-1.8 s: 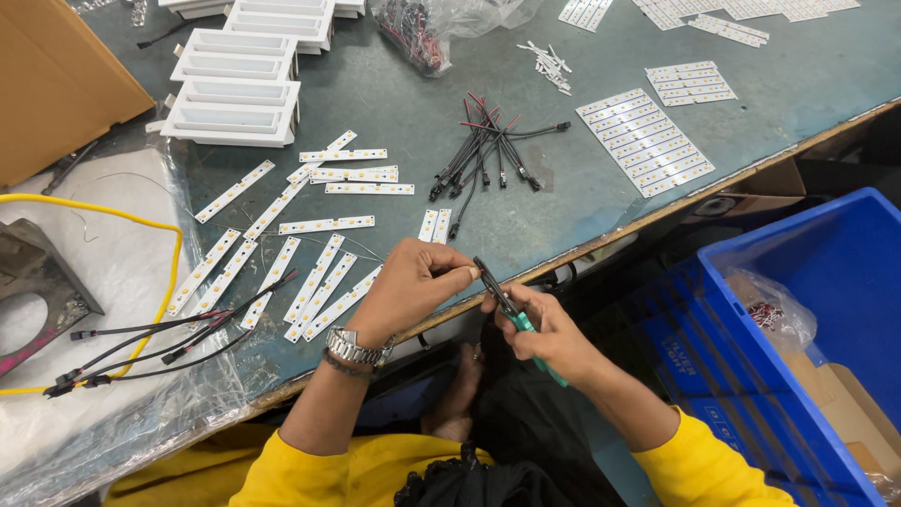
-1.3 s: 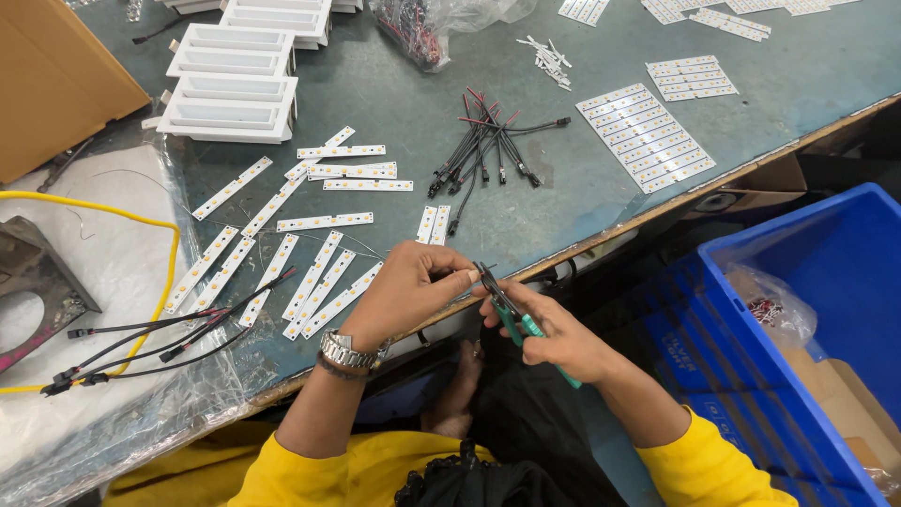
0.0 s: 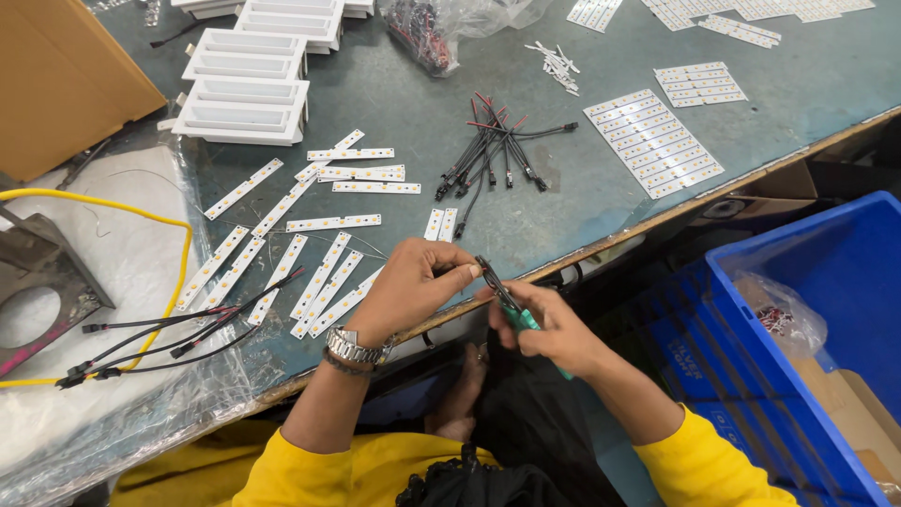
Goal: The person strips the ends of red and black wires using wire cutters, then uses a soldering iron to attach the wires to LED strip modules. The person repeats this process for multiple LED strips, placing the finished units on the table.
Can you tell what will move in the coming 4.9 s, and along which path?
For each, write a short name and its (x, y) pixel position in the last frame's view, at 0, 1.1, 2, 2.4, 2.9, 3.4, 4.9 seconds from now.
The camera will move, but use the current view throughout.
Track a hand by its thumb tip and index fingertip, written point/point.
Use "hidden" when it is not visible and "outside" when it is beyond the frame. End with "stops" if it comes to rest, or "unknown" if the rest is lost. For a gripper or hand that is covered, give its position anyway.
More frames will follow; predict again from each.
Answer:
green-handled wire cutters: (517, 313) (548, 320) (525, 302) (531, 303) (600, 309) (550, 351) (519, 359)
red and black connector wire: (474, 269) (475, 295) (501, 339) (525, 346) (480, 326) (479, 326) (472, 321)
left hand: (474, 272)/(475, 273) (467, 302)/(474, 303) (491, 346)/(495, 351) (525, 350)/(525, 352) (474, 326)/(494, 328) (476, 331)/(484, 330) (473, 325)/(470, 325)
right hand: (525, 346)/(482, 301) (553, 317)/(537, 302) (563, 334)/(544, 303) (561, 363)/(516, 280) (611, 359)/(581, 270) (553, 397)/(515, 334) (525, 400)/(491, 330)

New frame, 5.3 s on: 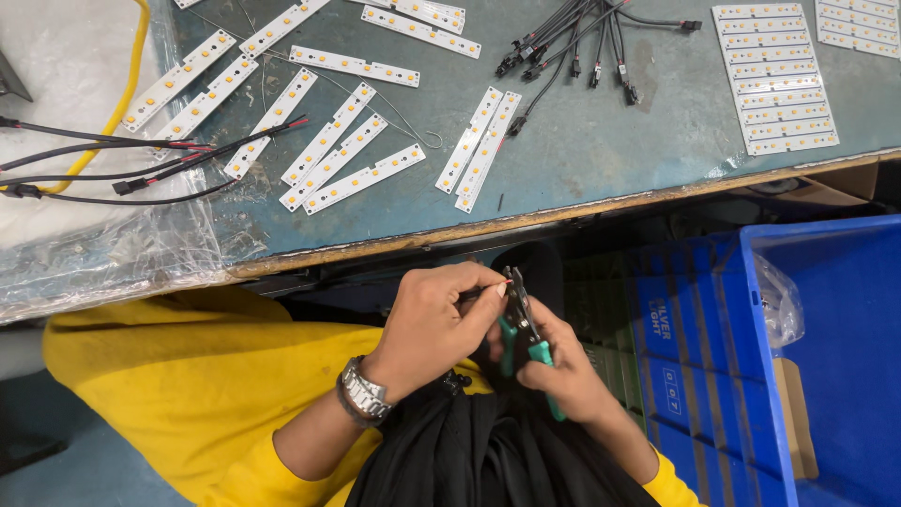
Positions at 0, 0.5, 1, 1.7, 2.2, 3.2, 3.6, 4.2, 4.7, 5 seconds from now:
red and black connector wire: (496, 286) (488, 287) (485, 292) (482, 293) (479, 293) (490, 286) (487, 277) (485, 265) (474, 271) (476, 265)
left hand: (498, 292)/(502, 287) (496, 292)/(500, 292) (496, 298)/(493, 295) (492, 298)/(487, 301) (487, 300)/(491, 299) (496, 294)/(498, 300) (494, 286)/(495, 291) (480, 273)/(498, 274) (471, 281)/(494, 251) (483, 275)/(483, 250)
right hand: (524, 374)/(495, 307) (529, 381)/(494, 298) (527, 387)/(500, 296) (524, 389)/(494, 298) (522, 389)/(481, 308) (521, 388)/(488, 307) (519, 384)/(485, 302) (542, 378)/(504, 287) (530, 382)/(486, 294) (524, 359)/(498, 282)

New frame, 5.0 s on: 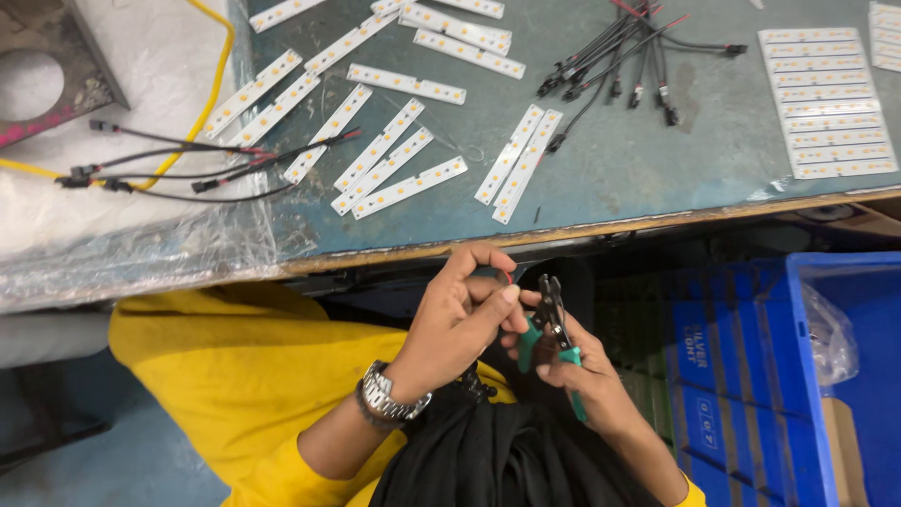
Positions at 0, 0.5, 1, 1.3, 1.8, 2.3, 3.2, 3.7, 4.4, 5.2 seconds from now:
green-handled wire cutters: (555, 335) (595, 317) (570, 352) (551, 359) (532, 350) (523, 339) (518, 334) (517, 330) (523, 332) (812, 287)
red and black connector wire: (505, 282) (546, 282) (519, 324) (506, 334) (495, 312) (487, 294) (479, 288) (480, 285) (486, 285) (478, 269)
left hand: (512, 291)/(513, 267) (549, 290)/(546, 294) (524, 333)/(519, 337) (516, 338)/(505, 343) (503, 321)/(505, 320) (496, 298)/(499, 296) (486, 294)/(491, 294) (488, 291)/(493, 289) (492, 288)/(496, 288) (427, 269)/(427, 272)
right hand: (549, 375)/(526, 299) (598, 340)/(568, 290) (564, 394)/(539, 323) (545, 405)/(522, 333) (532, 399)/(504, 322) (522, 383)/(497, 300) (515, 360)/(495, 305) (515, 358)/(495, 304) (521, 358)/(507, 318) (732, 269)/(769, 212)

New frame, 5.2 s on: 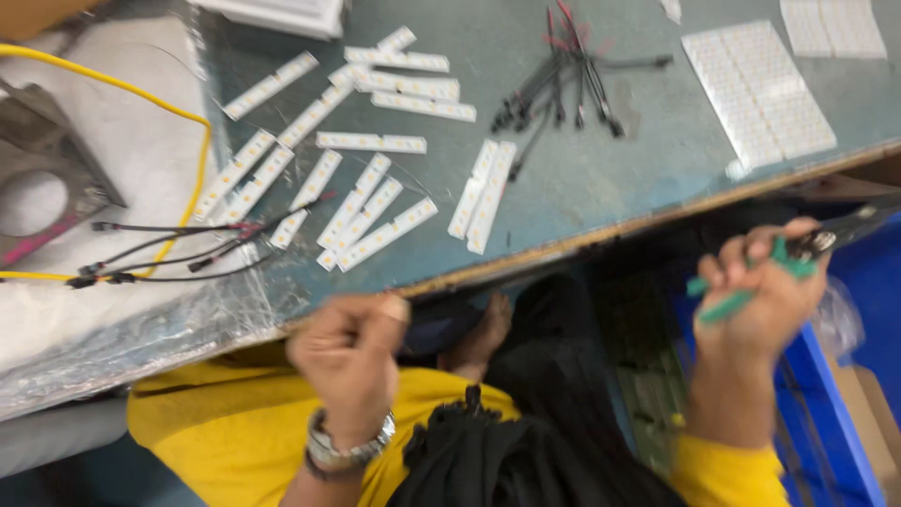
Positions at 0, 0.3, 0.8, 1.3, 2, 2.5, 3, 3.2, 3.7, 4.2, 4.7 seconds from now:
green-handled wire cutters: (781, 263) (585, 323) (533, 344) (540, 345) (541, 345) (550, 342) (735, 251) (691, 250) (631, 180) (604, 157) (605, 138)
red and black connector wire: (478, 294) (474, 289) (486, 299) (494, 300) (494, 300) (506, 300) (489, 294) (483, 294) (465, 300) (373, 377) (312, 403)
left hand: (430, 303)/(431, 306) (476, 301)/(478, 296) (484, 306)/(481, 296) (492, 312)/(489, 303) (491, 316)/(487, 304) (497, 315)/(495, 306) (488, 304)/(487, 300) (488, 302)/(489, 298) (460, 310)/(470, 305) (373, 384)/(385, 373) (303, 419)/(322, 390)
right hand: (708, 258)/(730, 201) (589, 372)/(549, 310) (546, 389)/(496, 333) (547, 382)/(505, 324) (548, 377)/(524, 340) (556, 386)/(535, 344) (703, 306)/(714, 248) (667, 299)/(663, 215) (595, 208)/(591, 143) (563, 197)/(560, 146) (417, 226)/(419, 193)

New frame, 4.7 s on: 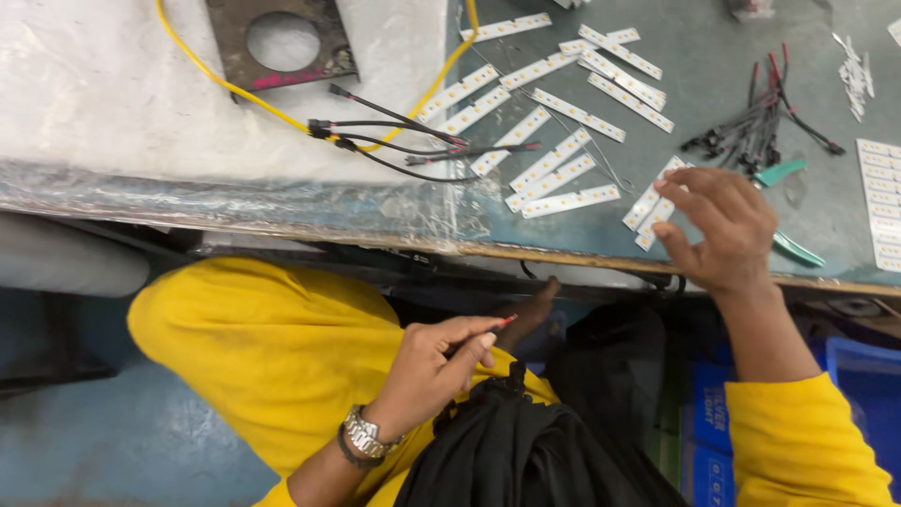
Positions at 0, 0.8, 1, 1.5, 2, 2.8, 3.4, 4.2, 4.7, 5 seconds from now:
red and black connector wire: (493, 328) (404, 192) (494, 191) (327, 26) outside outside outside (299, 3) (300, 2) outside
left hand: (487, 338)/(501, 320) (400, 205)/(398, 197) (486, 201)/(481, 191) (403, 21)/(396, 27) (352, 3)/outside (344, 21)/(349, 7) (346, 20)/(352, 1) (350, 24)/(353, 9) (352, 22)/(355, 6) (348, 2)/outside
right hand: (650, 213)/(663, 187) (628, 183)/(629, 173) (653, 205)/(654, 193) (644, 179)/(646, 170) (612, 179)/(612, 173) (603, 188)/(607, 184) (601, 186)/(605, 181) (602, 184)/(604, 179) stops

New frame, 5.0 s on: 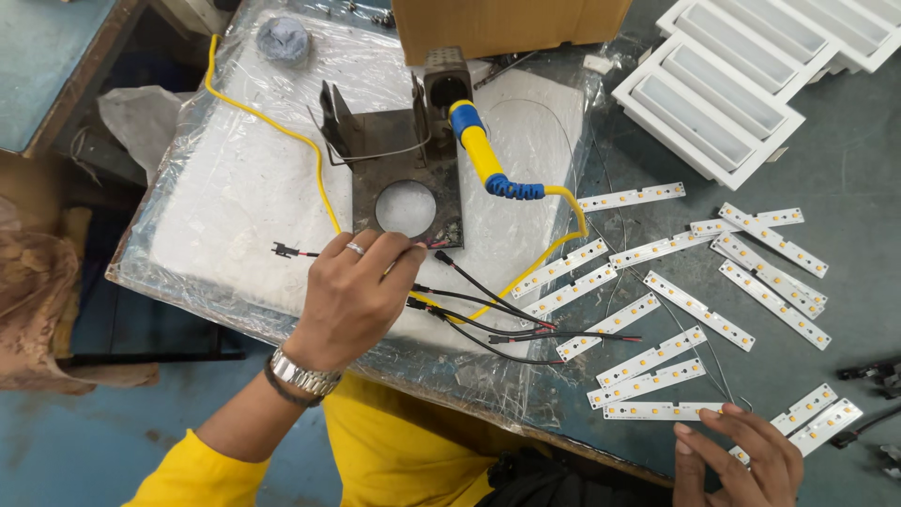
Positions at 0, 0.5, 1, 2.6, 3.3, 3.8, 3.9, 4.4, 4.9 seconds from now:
red and black connector wire: (355, 253) (329, 355) (330, 396) (514, 440) (509, 449) stops
yellow and blue soldering iron: (476, 141) (476, 141) (472, 158) (690, 464) stops
left hand: (411, 261)/(415, 250) (335, 363)/(332, 349) (333, 402)/(347, 384) (521, 462)/(536, 432) (524, 467)/(536, 434) (522, 472)/(532, 434) (521, 474)/(534, 437) (520, 470)/(532, 436) (514, 474)/(528, 439)
right hand: (682, 435)/(685, 435) (520, 363)/(545, 279) (427, 178)/(442, 132) (759, 500)/(698, 476) stops

